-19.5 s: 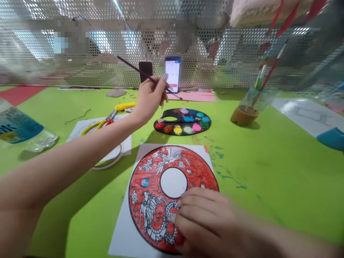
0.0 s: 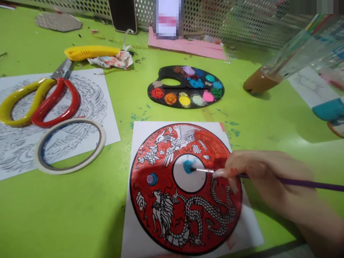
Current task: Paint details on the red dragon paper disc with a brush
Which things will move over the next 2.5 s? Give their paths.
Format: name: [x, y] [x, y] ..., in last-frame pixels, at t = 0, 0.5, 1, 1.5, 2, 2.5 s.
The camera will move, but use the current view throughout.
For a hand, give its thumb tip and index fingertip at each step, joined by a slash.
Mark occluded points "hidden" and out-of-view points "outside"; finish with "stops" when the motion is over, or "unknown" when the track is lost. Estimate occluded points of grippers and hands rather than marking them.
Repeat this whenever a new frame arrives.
purple-handled paintbrush: [269, 179] [273, 178] [328, 176] [303, 26] [240, 41] [257, 32]
right hand: [241, 166]/[225, 182] [240, 166]/[222, 185] [279, 132]/[243, 137] [243, 18]/[227, 68] [206, 50]/[204, 69] [216, 24]/[210, 63]

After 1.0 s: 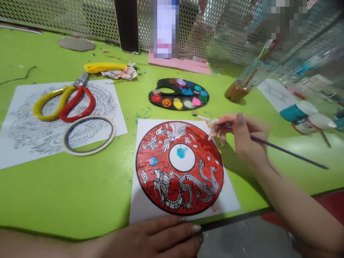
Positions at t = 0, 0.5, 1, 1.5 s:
purple-handled paintbrush: [259, 140] [245, 58] [215, 63] [223, 59]
left hand: outside/[203, 253] outside outside [177, 250]/[196, 252]
right hand: [233, 118]/[216, 125] [211, 52]/[206, 80] [192, 68]/[193, 81] [197, 53]/[195, 77]

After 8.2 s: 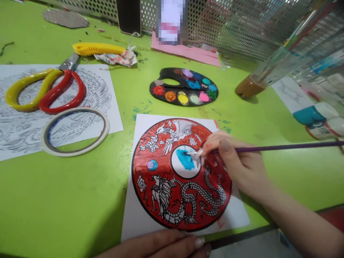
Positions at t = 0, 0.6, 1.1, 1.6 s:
purple-handled paintbrush: [266, 148] [265, 143] [284, 141] [280, 141]
right hand: [217, 141]/[206, 159] [212, 141]/[202, 157] [216, 139]/[200, 156] [225, 134]/[206, 152]

